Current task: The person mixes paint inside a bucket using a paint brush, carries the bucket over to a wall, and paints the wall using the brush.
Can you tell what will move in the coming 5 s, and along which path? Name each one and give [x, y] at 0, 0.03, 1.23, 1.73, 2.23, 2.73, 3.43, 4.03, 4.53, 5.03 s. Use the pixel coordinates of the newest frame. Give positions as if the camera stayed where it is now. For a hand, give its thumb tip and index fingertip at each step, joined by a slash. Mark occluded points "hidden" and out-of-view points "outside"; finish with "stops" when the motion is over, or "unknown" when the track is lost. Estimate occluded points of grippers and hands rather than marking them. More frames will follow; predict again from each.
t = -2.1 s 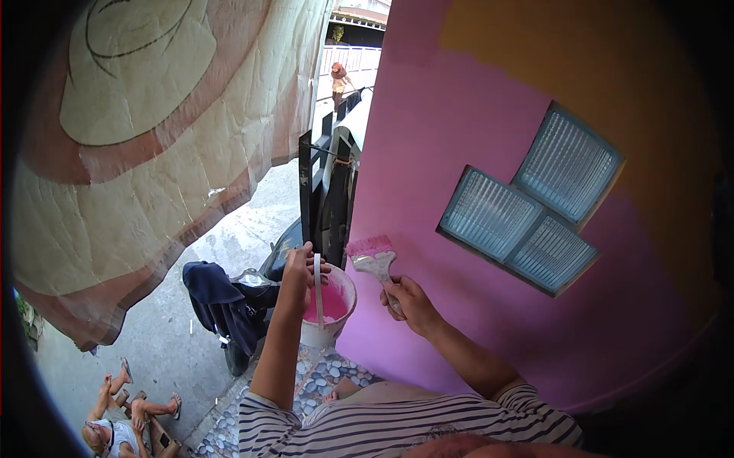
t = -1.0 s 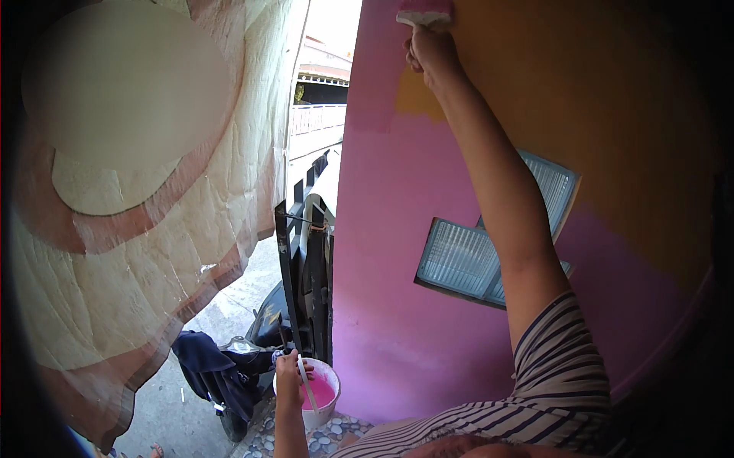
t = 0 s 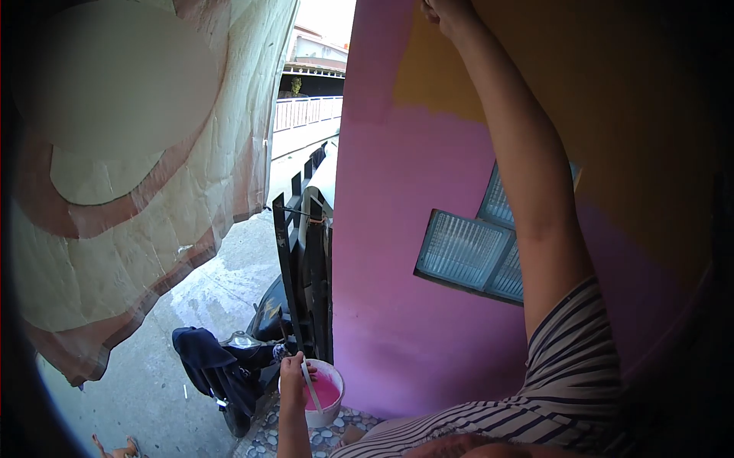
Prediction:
white bucket of pink paint: [319, 393] [318, 392] [292, 385] [306, 391] [300, 390] [297, 385] [294, 381] [297, 377] stops
wide paint brush: hidden hidden outside [388, 8] [375, 48] [362, 89] [353, 87] [356, 85] [351, 122] [345, 104]
left hand: [298, 354]/[301, 359] [297, 353]/[300, 358] [277, 346]/[281, 352] [288, 351]/[293, 357] [286, 353]/[290, 359] [284, 348]/[288, 355] [287, 345]/[290, 352] stops
right hand: outside outside [357, 15]/[349, 24] [381, 19]/[375, 25] outside [351, 121]/[369, 90] [346, 115]/[362, 90] [347, 111]/[365, 86] [342, 147]/[359, 120] [338, 130]/[354, 103]

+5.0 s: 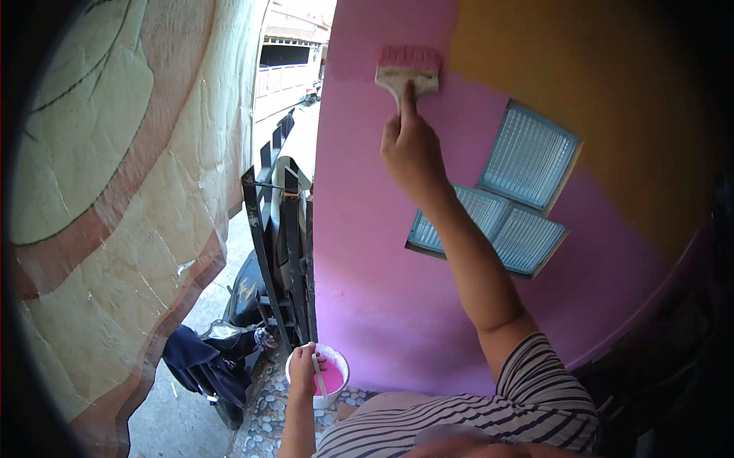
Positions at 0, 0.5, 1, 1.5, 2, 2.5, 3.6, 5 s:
white bucket of pink paint: [325, 376] [324, 378] [324, 377] [327, 380] [322, 380] [317, 384] [319, 386] [312, 384]
wide paint brush: [406, 81] [409, 77] [413, 71] [427, 46] [443, 20] [426, 50] [374, 64] [398, 145]
left hand: [312, 343]/[313, 349] [309, 344]/[311, 349] [309, 343]/[311, 348] [311, 347]/[313, 352] [307, 349]/[310, 353] [302, 350]/[306, 356] [305, 354]/[308, 359] [297, 351]/[300, 356]
right hand: [396, 110]/[414, 81] outside [420, 96]/[428, 70] outside [445, 46]/[454, 28] [411, 80]/[433, 53] [362, 104]/[384, 71] [391, 174]/[411, 139]

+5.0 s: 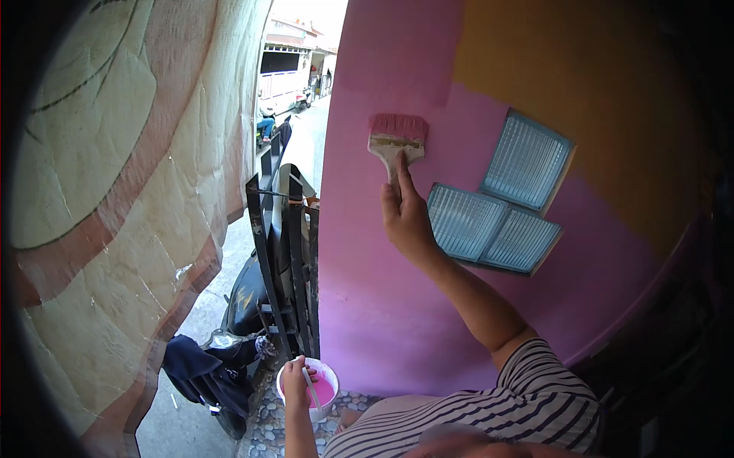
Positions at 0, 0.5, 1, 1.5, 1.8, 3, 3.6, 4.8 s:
white bucket of pink paint: [315, 389] [330, 387] [342, 382] [363, 388] [381, 379] [398, 367] [402, 366] [387, 349]
wide paint brush: [396, 149] [435, 90] [381, 307] [410, 335] [430, 336] [387, 345] stops
left hand: [299, 357]/[303, 361] [316, 356]/[319, 362] [336, 359]/[335, 360] [355, 362]/[352, 365] [368, 355]/[365, 357] [394, 324]/[386, 329] [402, 322]/[392, 328] [381, 305]/[376, 307]
right hand: [390, 177]/[408, 143] [422, 126]/[439, 99] [397, 340]/[399, 301] [424, 359]/[422, 342] [446, 355]/[444, 348] [391, 361]/[389, 359] [385, 360]/[382, 359] [389, 333]/[389, 339]

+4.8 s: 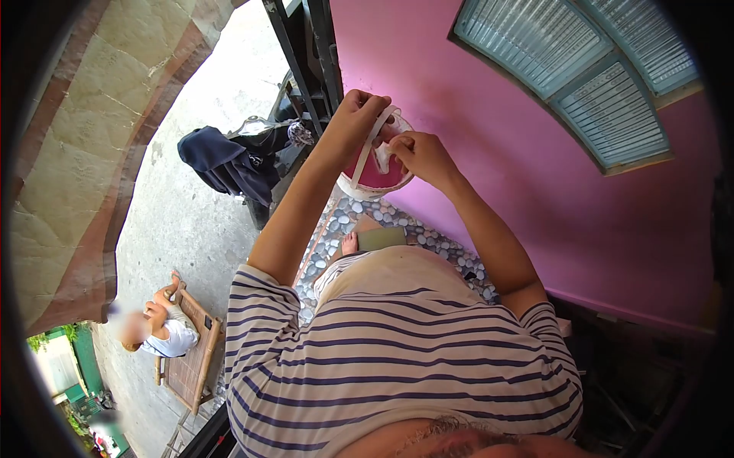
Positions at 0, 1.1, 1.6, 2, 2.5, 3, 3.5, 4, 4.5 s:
white bucket of pink paint: [376, 160] [342, 147] [310, 148] [301, 167] [306, 174] [316, 176] [326, 179] [322, 184] [320, 181]
wide paint brush: [384, 151] [387, 121] [417, 38] hidden hidden hidden hidden hidden hidden
left hand: [384, 98]/[383, 102] [332, 75]/[337, 81] [294, 80]/[301, 85] [282, 105]/[293, 108] [289, 118]/[298, 123] [301, 126]/[310, 129] [310, 131]/[316, 138] stops
right hand: [397, 141]/[397, 150] [435, 123]/[422, 119] [506, 52]/[481, 45] unknown

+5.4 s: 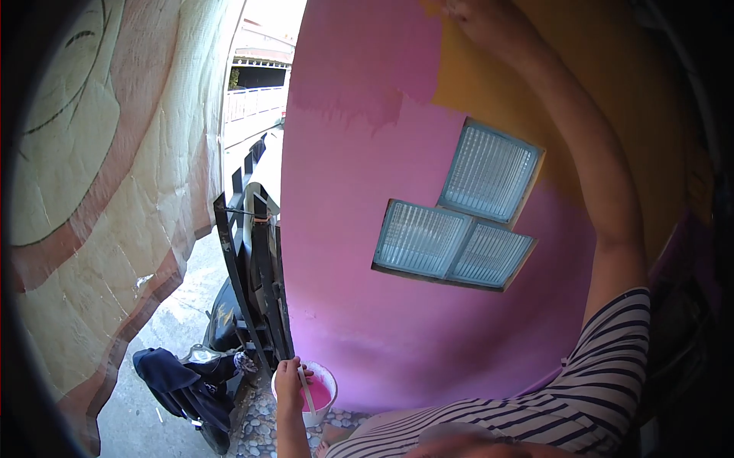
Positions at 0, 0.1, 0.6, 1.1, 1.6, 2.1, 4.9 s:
white bucket of pink paint: [310, 393] [312, 393] [304, 399] [291, 398] [298, 400] [300, 405] [303, 403]
wide paint brush: [436, 22] [437, 22] [439, 3] [413, 57] [385, 118] [390, 101] hidden
left hand: [295, 358]/[298, 362] [296, 359]/[299, 363] [289, 363]/[293, 367] [278, 362]/[282, 368] [285, 365]/[289, 371] [288, 370]/[292, 374] [288, 373]/[292, 377]
right hand: [446, 7]/outside [446, 49]/[449, 30] outside outside [407, 161]/[402, 149] [415, 84]/[410, 78] outside

